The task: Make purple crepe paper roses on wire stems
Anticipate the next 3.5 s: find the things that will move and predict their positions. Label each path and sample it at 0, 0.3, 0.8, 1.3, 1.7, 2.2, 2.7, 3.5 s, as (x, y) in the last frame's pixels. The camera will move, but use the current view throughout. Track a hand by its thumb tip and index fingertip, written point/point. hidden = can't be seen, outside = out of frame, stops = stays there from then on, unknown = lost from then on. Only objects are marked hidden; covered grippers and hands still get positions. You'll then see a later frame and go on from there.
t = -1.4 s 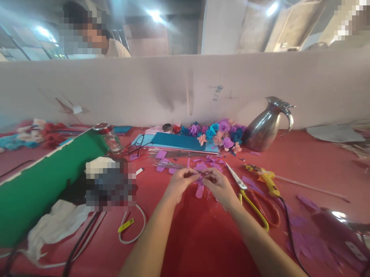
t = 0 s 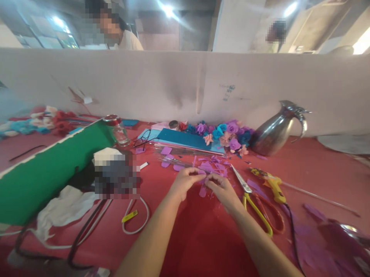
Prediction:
purple crepe paper petal: (204, 178) (204, 176) (202, 174) (206, 179) (209, 178) (208, 173) (209, 171) (210, 174)
left hand: (208, 176)/(205, 175) (205, 172)/(203, 174) (197, 172)/(197, 171) (203, 186)/(202, 183) (202, 180)/(204, 174) (212, 178)/(209, 173) (210, 176)/(207, 172) (209, 174)/(206, 170)
right hand: (206, 181)/(206, 185) (206, 178)/(206, 182) (214, 182)/(209, 180) (218, 182)/(216, 182) (218, 180)/(216, 181) (212, 178)/(213, 176) (209, 179)/(213, 175) (212, 174)/(211, 175)

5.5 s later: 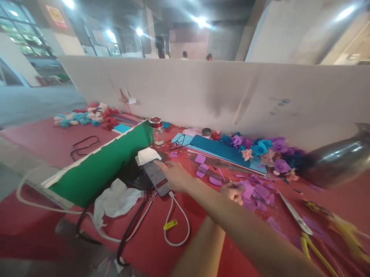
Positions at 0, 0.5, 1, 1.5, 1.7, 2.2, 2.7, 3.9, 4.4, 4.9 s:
yellow and red handled scissors: (307, 233) (307, 233) (307, 233) (307, 233) (307, 233) (307, 233) (307, 233) (345, 244) (324, 236) (335, 247)
purple crepe paper petal: (245, 190) (244, 189) (250, 195) (256, 200) (259, 199) (260, 195) (261, 200) (253, 197) (256, 191) (246, 183)
purple-tipped wire stem: hidden hidden hidden (240, 185) (239, 184) (241, 185) (240, 185) (233, 182) (239, 184) (226, 177)
left hand: (249, 184)/(242, 189) (248, 183)/(240, 190) (241, 183)/(241, 183) (267, 202)/(259, 200) (263, 199)/(258, 198) (271, 203)/(259, 198) (267, 204)/(256, 198) (254, 196)/(247, 192) (260, 200)/(254, 194) (248, 187)/(241, 183)
right hand: (169, 180)/(155, 162) (167, 178)/(153, 164) (225, 170)/(221, 168) (257, 203)/(254, 194) (256, 204)/(251, 198) (266, 203)/(262, 202) (334, 256)/(321, 250) (341, 247)/(329, 239) (340, 235)/(329, 251) (343, 258)/(326, 249)

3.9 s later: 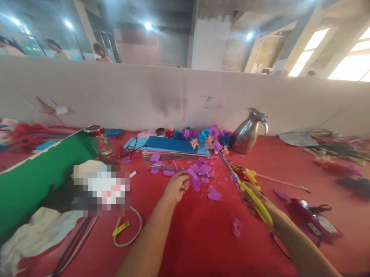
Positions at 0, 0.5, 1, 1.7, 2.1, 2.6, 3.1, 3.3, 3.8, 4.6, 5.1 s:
yellow and red handled scissors: (243, 187) (230, 186) (238, 191) (221, 212) (221, 205) (220, 206) (220, 205) (220, 205) (220, 206) (228, 187) (236, 190)
purple crepe paper petal: (193, 178) (195, 173) (187, 169) (190, 169) (194, 170) (193, 170) (193, 171) (192, 172) (193, 173) (196, 179) (196, 176)
purple-tipped wire stem: (177, 171) (182, 171) (172, 169) (176, 173) (179, 173) (180, 172) (178, 169) (179, 169) (181, 170) (186, 171) (181, 169)
left hand: (193, 176)/(189, 175) (198, 178)/(195, 176) (188, 171)/(184, 170) (190, 171)/(186, 172) (192, 171)/(188, 173) (196, 174)/(191, 175) (197, 177)/(193, 175) (197, 178)/(193, 175) (200, 183)/(195, 177) (200, 180)/(198, 178) (196, 176)/(196, 174)
right hand: (237, 189)/(237, 188) (233, 182)/(230, 194) (237, 195)/(234, 195) (230, 213)/(223, 240) (228, 203)/(227, 231) (226, 205)/(219, 231) (224, 205)/(220, 229) (223, 205)/(220, 230) (226, 203)/(222, 234) (233, 193)/(229, 185) (199, 178)/(194, 175)

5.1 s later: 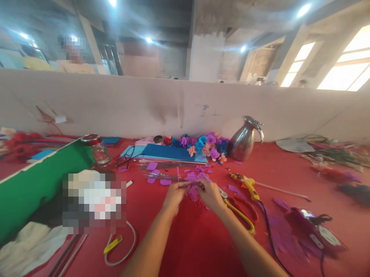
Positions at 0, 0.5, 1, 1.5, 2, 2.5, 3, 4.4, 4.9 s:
purple crepe paper petal: (194, 185) (189, 182) (195, 188) (198, 185) (199, 186) (193, 183) (197, 187) (201, 184) (201, 184)
purple-tipped wire stem: (179, 178) (177, 176) (187, 180) (183, 178) (185, 178) (205, 176) (207, 174) (206, 181) (206, 181)
left hand: (194, 186)/(194, 183) (194, 187)/(191, 183) (201, 193)/(200, 191) (199, 188)/(197, 188) (199, 190)/(198, 190) (194, 185)/(194, 180) (200, 186)/(199, 186) stops
right hand: (198, 187)/(192, 185) (207, 185)/(200, 182) (197, 185)/(196, 186) (201, 182)/(200, 185) (199, 184)/(198, 188) (205, 180)/(203, 184) (207, 178)/(207, 181) (206, 181)/(206, 181) (205, 182)/(206, 180)

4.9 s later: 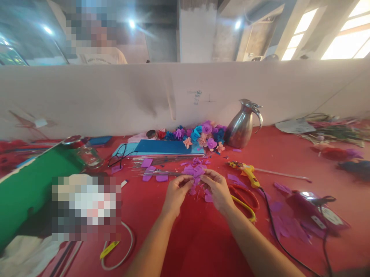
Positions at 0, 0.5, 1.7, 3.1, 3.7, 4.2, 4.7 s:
purple crepe paper petal: (197, 178) (197, 178) (155, 180) (148, 177) (162, 181) (164, 180) (165, 178)
left hand: (196, 181)/(194, 178) (197, 183)/(196, 179) (155, 183)/(156, 180) (146, 181)/(148, 180) (162, 182)/(162, 181) stops
right hand: (200, 176)/(201, 174) (200, 176)/(200, 173) (204, 179)/(198, 176) (199, 190)/(190, 190) (197, 196)/(187, 198) (196, 197)/(186, 200) (264, 164)/(279, 149)

